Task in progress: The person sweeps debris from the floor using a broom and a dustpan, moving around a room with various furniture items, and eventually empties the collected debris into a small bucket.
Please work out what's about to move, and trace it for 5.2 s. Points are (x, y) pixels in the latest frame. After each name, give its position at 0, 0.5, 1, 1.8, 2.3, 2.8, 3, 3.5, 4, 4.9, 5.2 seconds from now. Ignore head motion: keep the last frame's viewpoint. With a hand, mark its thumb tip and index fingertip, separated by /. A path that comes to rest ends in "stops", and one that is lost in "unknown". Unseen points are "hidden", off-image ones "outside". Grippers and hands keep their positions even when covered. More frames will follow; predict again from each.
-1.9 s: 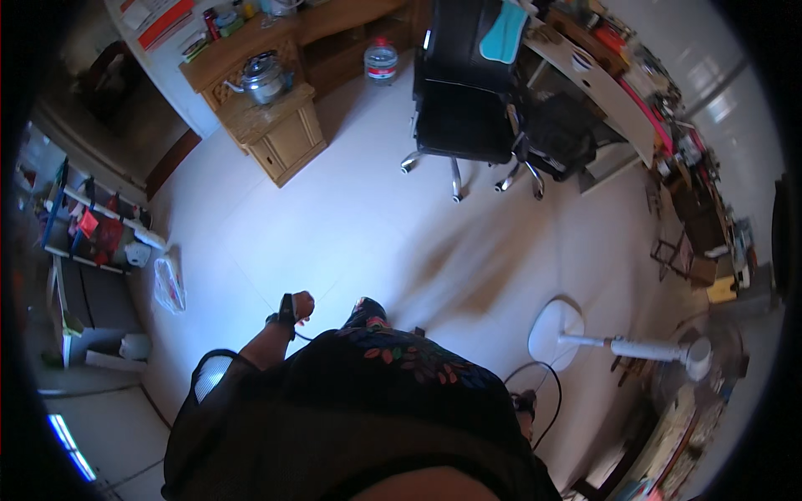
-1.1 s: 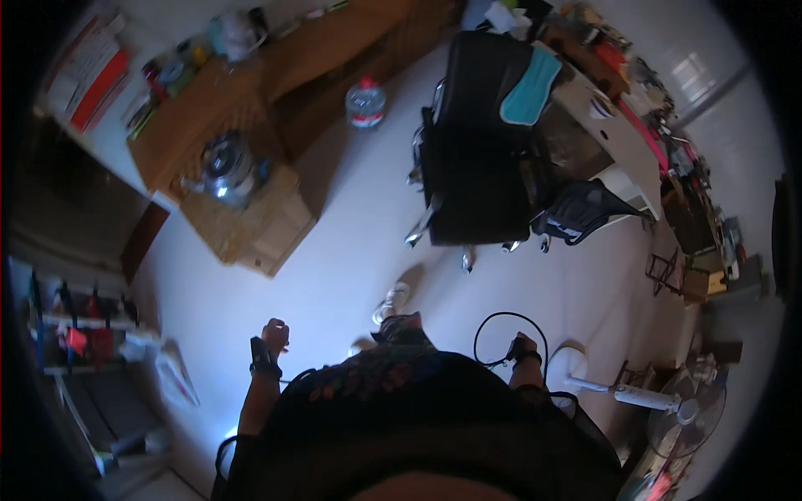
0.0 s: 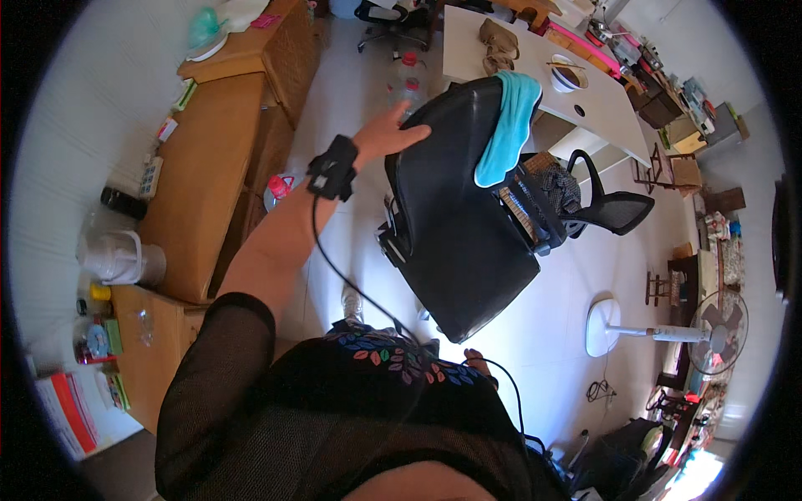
black leather office chair: (454, 213) (454, 220) (448, 210) (433, 211) (437, 217) (424, 229) (420, 218) (455, 242) (490, 280) stops
left hand: (427, 134)/(405, 105) (428, 137)/(424, 116) (412, 137)/(405, 116) (388, 149)/(379, 133) (383, 162)/(373, 143) (362, 171)/(358, 151) (351, 168)/(342, 142) (421, 158)/(427, 117) (497, 335)/(495, 329) (578, 454)/(579, 450) outside/(559, 497)
right hand: (463, 352)/(470, 350) (453, 343)/(460, 349) (444, 335)/(453, 333) (439, 347)/(451, 338) (439, 351)/(452, 342) (437, 348)/(461, 341) (440, 339)/(459, 336) (464, 410)/(467, 412) (430, 480)/(432, 480) outside outside

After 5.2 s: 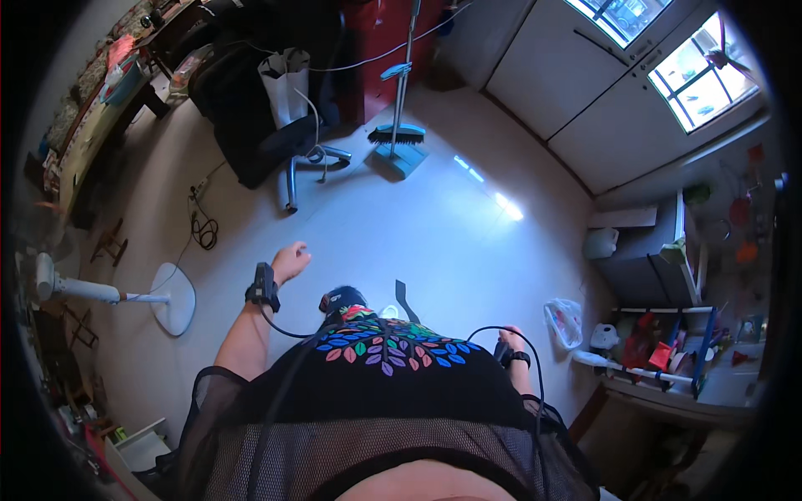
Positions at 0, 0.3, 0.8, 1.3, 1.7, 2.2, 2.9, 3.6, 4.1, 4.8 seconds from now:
teal broom: (402, 90) (402, 90) (414, 103) (448, 140) (438, 160) (383, 180) (266, 391) (284, 424) (191, 414) (122, 394)
teal long-handled dustpan: (397, 159) (397, 159) (403, 161) (388, 158) (380, 180) (330, 234) (247, 314) (184, 346) (138, 351) (114, 353)
left hand: (310, 255)/(306, 247) (357, 142)/(352, 131) (395, 98)/(387, 93) (426, 133)/(416, 131) (444, 116)/(439, 116) (385, 146)/(385, 142) (219, 406)/(230, 408) (235, 468)/(232, 460) (148, 428)/(152, 427) (85, 413)/(85, 408)
right hand: (500, 331)/(501, 328) (519, 264)/(521, 262) (478, 143)/(480, 143) (423, 111)/(424, 116) (412, 130)/(405, 130) (371, 181)/(367, 184) (230, 253)/(231, 249) (127, 321)/(130, 316) (92, 333)/(93, 329) (70, 339)/(71, 337)

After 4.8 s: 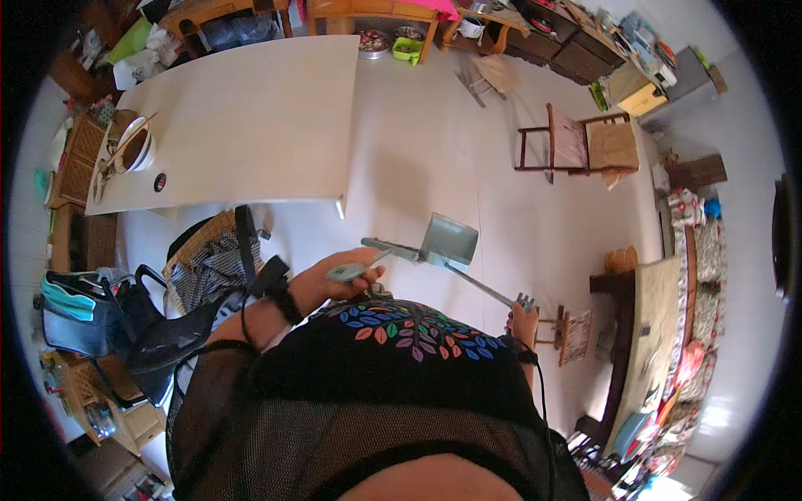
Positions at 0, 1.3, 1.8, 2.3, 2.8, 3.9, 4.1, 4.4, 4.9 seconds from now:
teal broom: (377, 259) (354, 14) (323, 9) (253, 53) (257, 80) (204, 93) (231, 91) (214, 80) (241, 88)
teal long-handled dustpan: (450, 242) (438, 84) hidden hidden hidden hidden hidden hidden hidden
left hand: (370, 253)/(381, 262) (370, 24)/(366, 27) (346, 14)/(341, 17) (284, 50)/(281, 51) (289, 71)/(285, 76) (224, 86)/(230, 89) (252, 88)/(255, 93) (232, 77)/(230, 83) (266, 88)/(256, 93)
right hand: (516, 305)/(516, 310) (490, 71)/(494, 69) (452, 18)/(455, 18) outside outside outside stops

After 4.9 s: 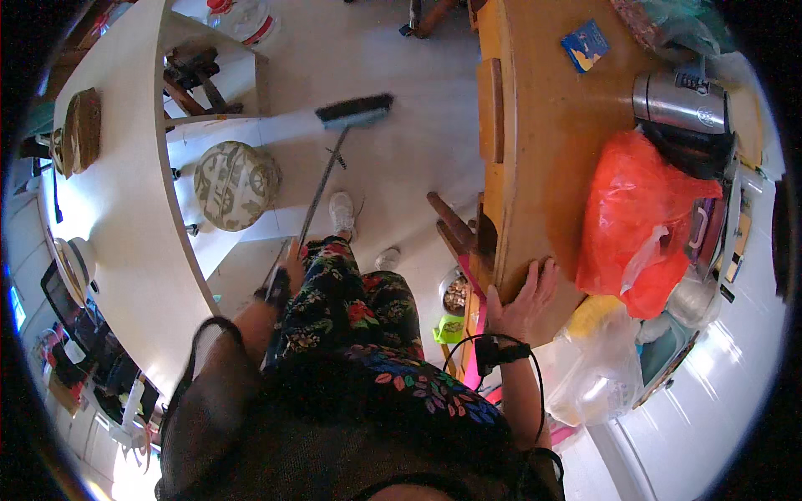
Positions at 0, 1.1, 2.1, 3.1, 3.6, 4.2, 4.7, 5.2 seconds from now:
teal broom: (326, 175) (359, 202) (309, 220) (342, 305) (415, 271) (352, 290) (309, 307) (274, 199)
left hand: (299, 259)/(293, 237) (304, 271)/(313, 249) (237, 249)/(255, 228) (292, 345)/(300, 332) (385, 291)/(385, 279) (309, 348)/(311, 327) (267, 381)/(270, 367) (263, 257)/(266, 250)
right hand: (494, 284)/(536, 261) (498, 283)/(538, 257) (493, 276)/(533, 252) (493, 261)/(533, 233) (490, 267)/(531, 240) (489, 259)/(527, 229) (495, 258)/(531, 230) (497, 260)/(533, 233)

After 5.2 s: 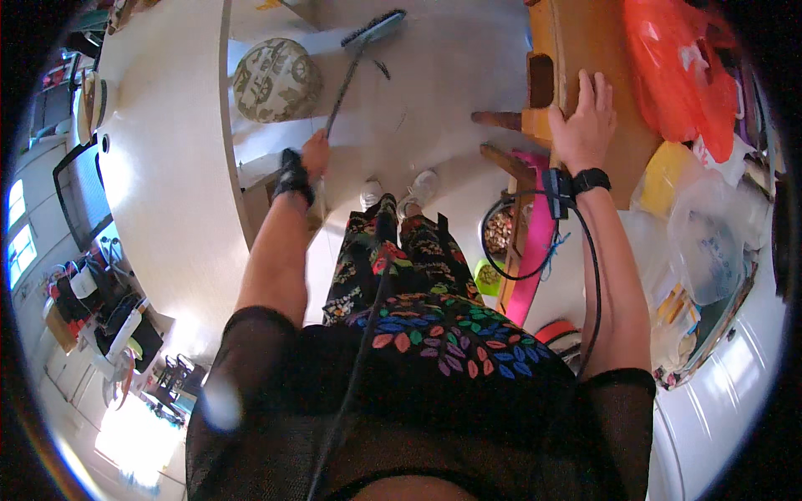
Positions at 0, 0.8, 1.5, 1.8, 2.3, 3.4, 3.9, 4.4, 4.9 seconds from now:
teal broom: (343, 90) (322, 159) (369, 242) (397, 200) (383, 252) (370, 304) (387, 244) (341, 331) (345, 318)
teal long-handled dustpan: hidden hidden hidden hidden (394, 346) (391, 349) (384, 346) (379, 348) (377, 350)
left hand: (324, 144)/(327, 141) (318, 218)/(316, 212) (326, 290)/(326, 273) (356, 241)/(356, 241) (332, 270)/(331, 265) (331, 313)/(334, 307) (347, 259)/(343, 254) (311, 329)/(310, 322) (317, 319)/(313, 309)
right hand: (559, 101)/(585, 70) (566, 96)/(590, 65) (588, 249)/(616, 215) (512, 384)/(517, 377) (401, 405)/(415, 405) (359, 406)/(362, 407) (352, 410)/(359, 409) (374, 394)/(378, 392) (367, 396)/(370, 395)

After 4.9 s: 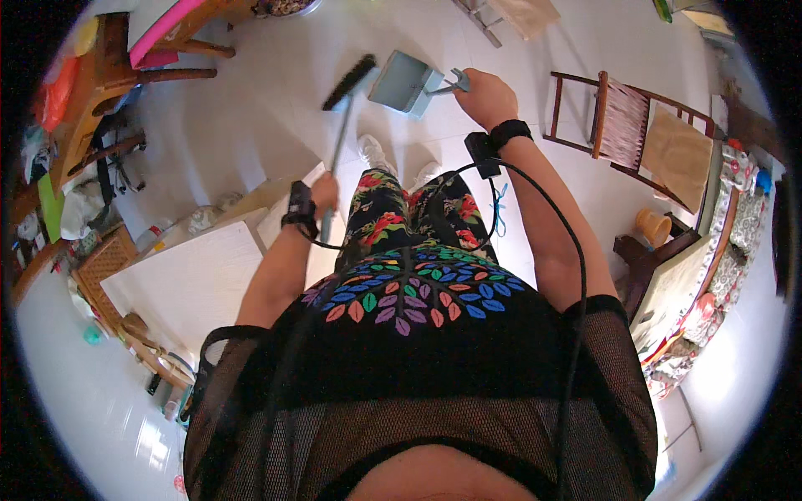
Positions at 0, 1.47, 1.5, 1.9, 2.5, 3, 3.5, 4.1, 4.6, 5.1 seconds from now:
teal broom: (341, 138) (309, 158) (308, 158) (365, 195) (355, 192) (422, 264) (431, 241) (436, 230) (503, 284) (501, 202)
teal long-handled dustpan: (406, 85) (485, 202) (483, 202) (455, 203) (469, 217) (482, 240) (488, 252) (491, 264) (498, 273) (532, 277)
left hand: (335, 176)/(337, 180) (301, 205)/(301, 208) (300, 209)/(299, 209) (354, 249)/(353, 241) (336, 241)/(335, 219) (381, 296)/(386, 276) (393, 279)/(396, 274) (398, 263)/(404, 240) (434, 304)/(443, 292) (445, 222)/(458, 209)
right hand: (462, 90)/(468, 84) (543, 293)/(553, 285) (540, 293)/(550, 285) (512, 279)/(520, 270) (515, 286)/(520, 279) (518, 305)/(522, 299) (515, 326)/(520, 320) (507, 343)/(513, 338) (493, 353)/(501, 342) (530, 349)/(529, 349)

